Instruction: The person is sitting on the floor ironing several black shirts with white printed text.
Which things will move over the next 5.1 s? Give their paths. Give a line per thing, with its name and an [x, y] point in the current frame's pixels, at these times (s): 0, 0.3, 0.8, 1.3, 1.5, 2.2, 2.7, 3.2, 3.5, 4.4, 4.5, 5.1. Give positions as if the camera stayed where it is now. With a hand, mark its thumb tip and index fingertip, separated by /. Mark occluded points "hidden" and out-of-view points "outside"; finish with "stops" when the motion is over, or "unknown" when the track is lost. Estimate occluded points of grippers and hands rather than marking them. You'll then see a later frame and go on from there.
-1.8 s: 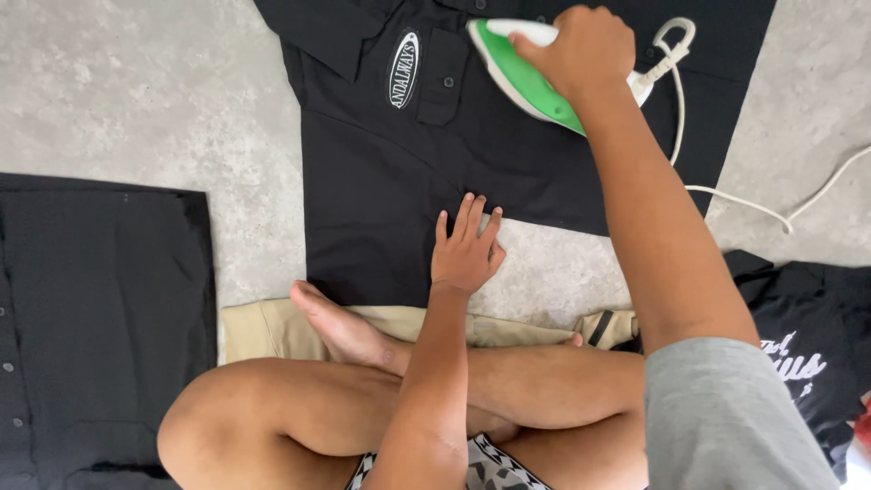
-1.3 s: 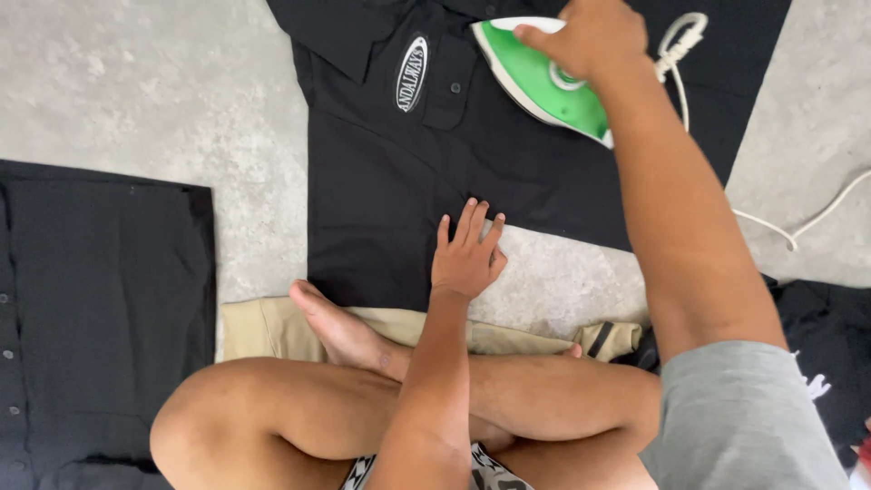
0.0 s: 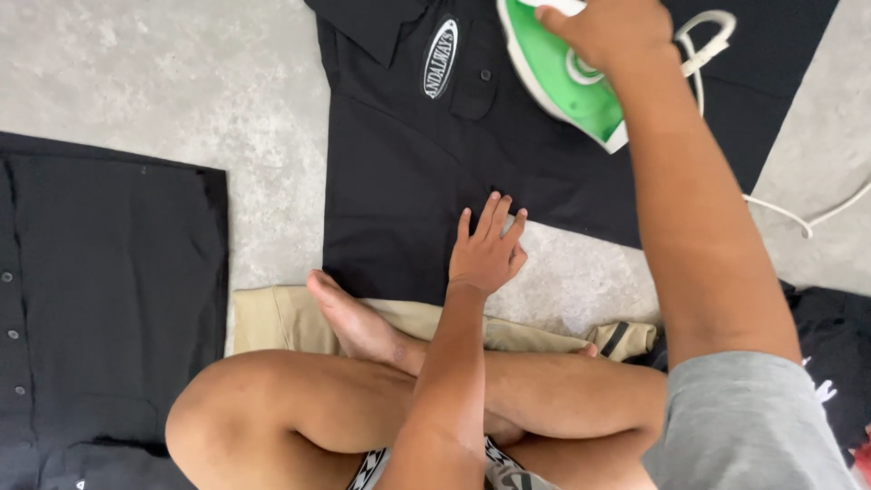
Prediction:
green and white clothes iron: [572, 65] [612, 110] [633, 148] [615, 107] [602, 96] [573, 110] [631, 135] [631, 137] [665, 149] [724, 168] [721, 171] [663, 166]
right hand: [550, 10]/[597, 21] [592, 67]/[633, 79] [608, 121]/[650, 124] [594, 67]/[641, 73] [589, 59]/[623, 69] [576, 70]/[581, 35] [648, 94]/[657, 66] [643, 89]/[652, 70] [688, 105]/[697, 92] [758, 123]/[773, 122] [756, 127]/[773, 130] [661, 142]/[667, 111]

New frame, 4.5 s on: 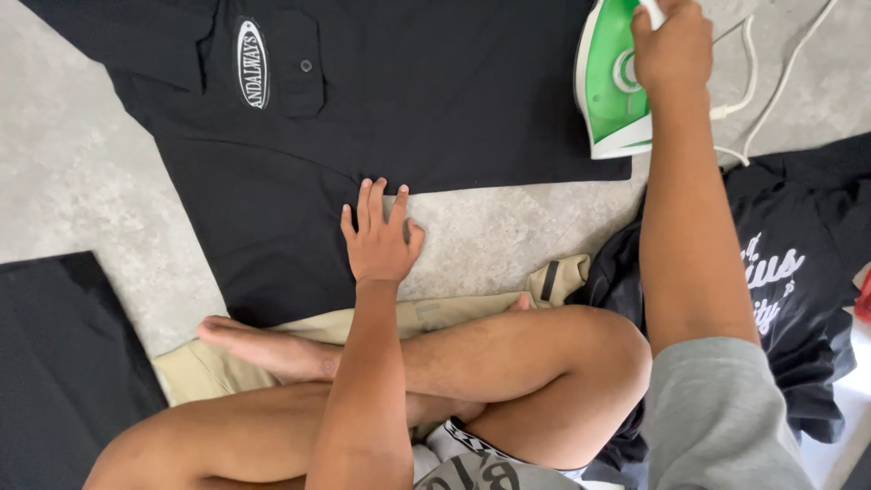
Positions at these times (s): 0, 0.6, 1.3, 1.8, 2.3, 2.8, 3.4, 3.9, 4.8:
green and white clothes iron: [622, 75] [544, 95] [492, 137] [475, 150] [487, 165] [453, 97] [438, 89] [327, 114] [252, 104]
left hand: [408, 222]/[401, 188] [406, 220]/[399, 187] [403, 216]/[396, 184] [403, 220]/[397, 190] [366, 234]/[349, 196] [368, 233]/[345, 190] stops
right hand: [644, 14]/[666, 10] [533, 68]/[528, 30] [467, 160]/[492, 135] [448, 166]/[477, 135] [461, 178]/[493, 154] [428, 75]/[468, 55] [406, 62]/[444, 39] [280, 86]/[312, 53] [188, 71]/[224, 46]

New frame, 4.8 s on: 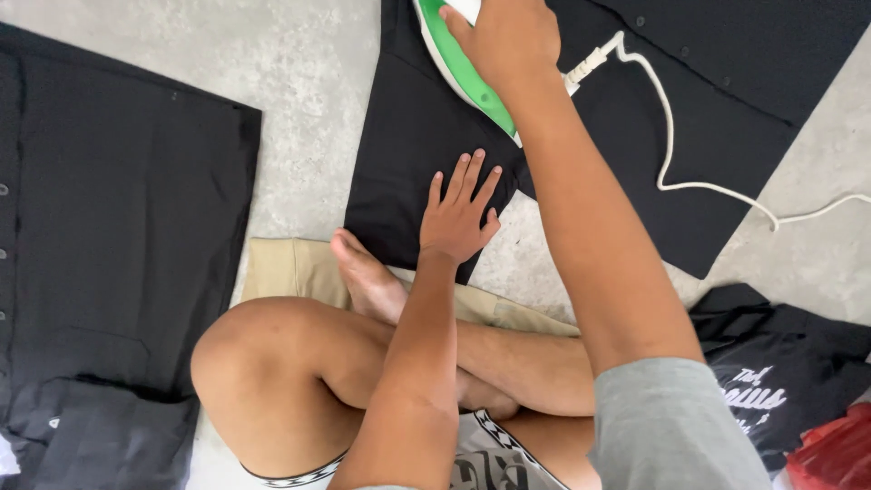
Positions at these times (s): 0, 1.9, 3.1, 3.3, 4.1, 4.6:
green and white clothes iron: [479, 61] hidden hidden hidden [472, 11] [468, 17]
left hand: [489, 213]/[493, 166] [492, 198]/[501, 154] stops

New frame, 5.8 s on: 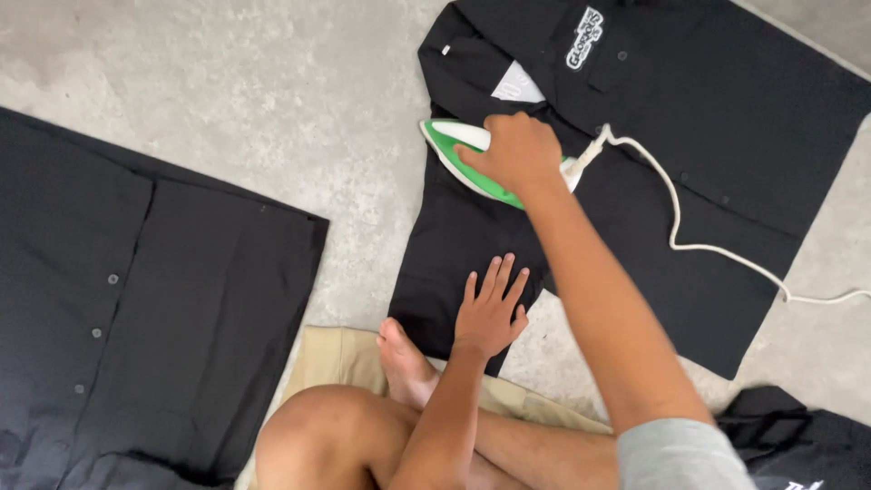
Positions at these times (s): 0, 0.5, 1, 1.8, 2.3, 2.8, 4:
green and white clothes iron: [493, 161] [499, 151] [495, 154] [503, 145] [501, 146] [493, 145] [509, 262]
left hand: [516, 307]/[523, 270] [517, 311]/[521, 272] [515, 299]/[518, 260] [518, 289]/[521, 250] [516, 295]/[522, 257] [518, 296]/[526, 258] [418, 320]/[425, 286]
right hand: [458, 147]/[494, 140] [477, 125]/[514, 128] [467, 139]/[504, 135] [472, 137]/[507, 135] [478, 119]/[513, 124] [469, 121]/[501, 118] [482, 246]/[515, 232]

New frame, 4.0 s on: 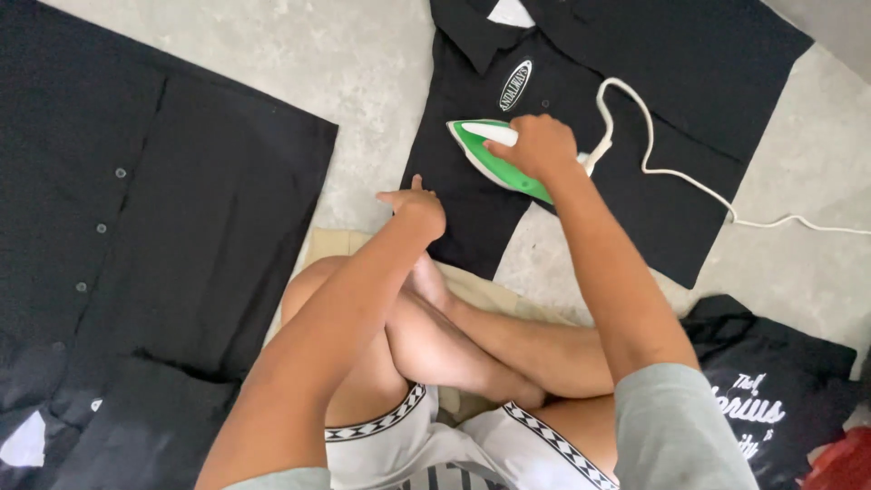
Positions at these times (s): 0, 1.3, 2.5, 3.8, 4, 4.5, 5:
green and white clothes iron: [514, 158] [497, 193] [716, 272] [705, 267] [691, 240] [509, 239] [483, 232]
left hand: [428, 232]/[432, 206] [431, 224]/[420, 221] [654, 334]/[655, 310] [504, 271]/[506, 257] [430, 272]/[415, 261] [409, 294]/[402, 282] [415, 309]/[405, 288]
right hand: [490, 139]/[519, 132] [474, 182]/[500, 177] [724, 290]/[728, 296] [714, 269]/[716, 275] [701, 222]/[718, 223] [519, 245]/[524, 235] [456, 228]/[483, 212]

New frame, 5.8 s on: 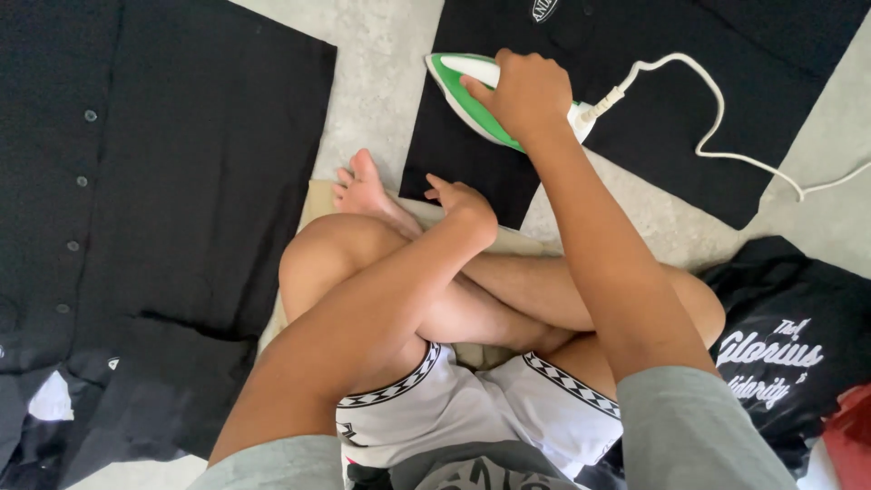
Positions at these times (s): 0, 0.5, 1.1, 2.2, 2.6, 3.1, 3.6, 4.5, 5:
green and white clothes iron: [501, 103] [498, 85] [495, 91] [486, 117] [478, 145] [476, 148] [474, 161] [492, 178] [496, 177]
left hand: [463, 229]/[448, 209] [470, 230]/[467, 222] [477, 234]/[470, 215] [504, 192]/[496, 192] [393, 88]/[361, 20] [401, 119]/[366, 17] [402, 120]/[365, 21] [404, 123]/[369, 25] [399, 122]/[367, 56]
right hand: [465, 80]/[507, 76] [459, 70]/[501, 65] [454, 76]/[496, 67] [458, 111]/[490, 100] [444, 147]/[484, 135] [441, 161]/[481, 152] [437, 174]/[475, 163] [459, 188]/[494, 178] [466, 177]/[503, 167]

